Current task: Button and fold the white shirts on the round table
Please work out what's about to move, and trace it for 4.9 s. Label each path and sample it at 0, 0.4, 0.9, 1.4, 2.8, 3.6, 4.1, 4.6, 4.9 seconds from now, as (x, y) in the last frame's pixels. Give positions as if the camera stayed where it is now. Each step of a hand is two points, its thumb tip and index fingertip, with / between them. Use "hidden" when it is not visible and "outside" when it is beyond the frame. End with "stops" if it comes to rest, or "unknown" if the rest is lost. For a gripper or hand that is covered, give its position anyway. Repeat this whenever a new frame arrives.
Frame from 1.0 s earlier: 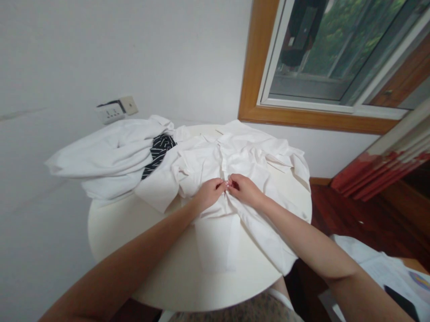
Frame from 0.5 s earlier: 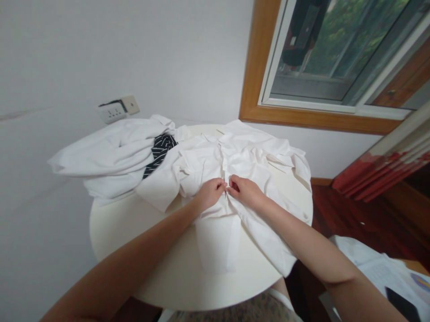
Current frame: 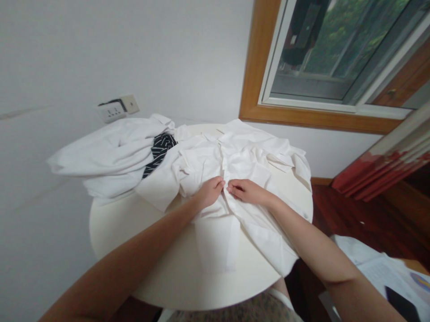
white button-up shirt: (226, 190) (227, 189) (227, 188) (226, 189) (233, 173) stops
left hand: (224, 182)/(221, 189) (225, 182)/(222, 190) (224, 184)/(225, 188) (223, 186)/(224, 187) (229, 166)/(232, 162) (229, 182)/(232, 179) (234, 182)/(234, 181) (232, 181)/(231, 185) (233, 180)/(231, 184)
right hand: (230, 190)/(233, 195) (230, 191)/(230, 195) (229, 189)/(231, 194) (227, 187)/(230, 193) (232, 182)/(236, 181) (241, 181)/(239, 182) (242, 177)/(241, 179) (238, 180)/(238, 183) (237, 179)/(237, 183)

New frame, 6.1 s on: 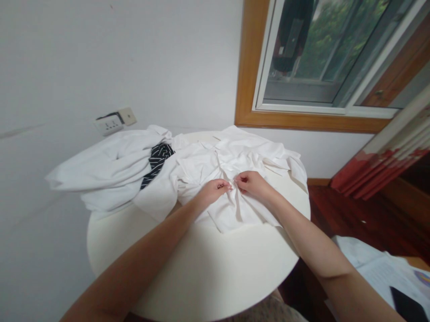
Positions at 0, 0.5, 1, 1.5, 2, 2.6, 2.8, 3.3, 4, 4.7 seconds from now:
white button-up shirt: (232, 180) (231, 181) (230, 181) (229, 180) (228, 181) (228, 180) (228, 181) (230, 181) (229, 190) (231, 197)
left hand: (231, 188)/(231, 190) (230, 187)/(231, 189) (229, 188)/(230, 190) (230, 184)/(227, 191) (226, 184)/(227, 189) (226, 183)/(226, 188) (225, 184)/(227, 185) (215, 183)/(215, 176) (204, 190)/(211, 188) (217, 180)/(211, 172)
right hand: (238, 183)/(238, 188) (236, 186)/(239, 192) (234, 188)/(233, 188) (233, 187)/(233, 187) (228, 184)/(233, 191) (230, 180)/(232, 189) (229, 180)/(232, 191) (265, 166)/(265, 170) (274, 155)/(275, 156) (231, 185)/(229, 174)

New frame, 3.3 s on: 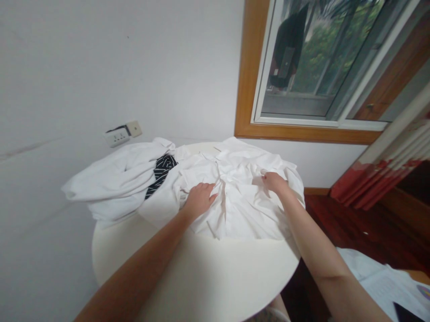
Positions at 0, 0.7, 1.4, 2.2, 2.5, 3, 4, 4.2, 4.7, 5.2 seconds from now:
white button-up shirt: (230, 191) (229, 200) (231, 207) (230, 213) (229, 214) (230, 215) (229, 218) stops
left hand: (216, 194)/(216, 187) (206, 200)/(212, 199) (217, 191)/(212, 183) (219, 193)/(221, 186) (220, 198)/(221, 187) (222, 212)/(223, 190) (225, 201)/(226, 188) (227, 203)/(228, 191) (221, 188)/(220, 181) (217, 175)/(218, 172)
right hand: (263, 177)/(264, 180) (271, 166)/(272, 168) (231, 195)/(230, 185) (226, 212)/(225, 196) (227, 192)/(232, 194) (225, 207)/(229, 208) (229, 186)/(229, 177) (230, 186)/(231, 178) (220, 168)/(223, 165) (223, 169)/(223, 170)

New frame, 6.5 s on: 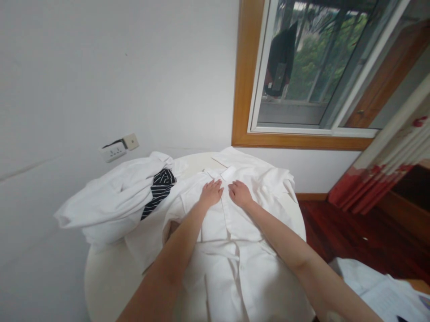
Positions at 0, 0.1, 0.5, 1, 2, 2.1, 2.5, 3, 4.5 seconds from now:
left hand: (222, 189)/(222, 182) (223, 190)/(223, 182) (222, 194)/(222, 187) (223, 195)/(222, 186) (218, 193)/(212, 187) (213, 190)/(209, 188) (192, 179)/(186, 178) (185, 166)/(182, 167) (198, 200)/(202, 194)
right hand: (231, 190)/(229, 186) (234, 190)/(235, 183) (256, 173)/(255, 172) (280, 164)/(280, 168) (234, 190)/(237, 182) (235, 190)/(237, 182) (236, 191)/(238, 183) (236, 191)/(237, 183) (244, 191)/(242, 184)

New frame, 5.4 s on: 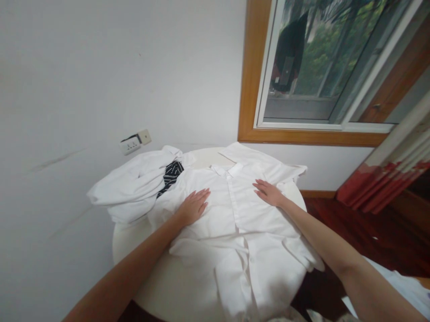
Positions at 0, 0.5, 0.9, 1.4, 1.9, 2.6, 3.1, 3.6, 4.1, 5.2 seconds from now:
left hand: (207, 203)/(211, 193) (218, 192)/(216, 183) (222, 188)/(217, 180) (216, 178)/(212, 172) (216, 179)/(211, 173) (220, 179)/(212, 173) (217, 181)/(222, 177) (222, 182)/(225, 176) (222, 182)/(225, 175) (211, 185)/(212, 182)

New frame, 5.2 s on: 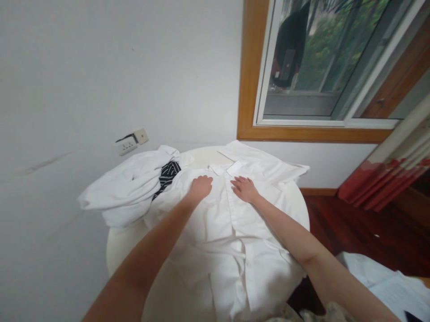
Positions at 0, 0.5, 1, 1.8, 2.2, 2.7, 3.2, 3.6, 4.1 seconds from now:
left hand: (209, 186)/(210, 183) (188, 194)/(190, 193) (222, 174)/(226, 172) (204, 185)/(200, 183) (189, 172)/(187, 175) (192, 172)/(191, 168) (196, 208)/(188, 203) (177, 200)/(183, 196) (178, 204)/(186, 197)
right hand: (233, 188)/(231, 182) (233, 188)/(232, 182) (234, 183)/(231, 186) (274, 188)/(281, 195) (283, 193)/(287, 201) (280, 197)/(282, 204) (280, 199)/(282, 205) (281, 199)/(281, 202) (279, 199)/(279, 200)

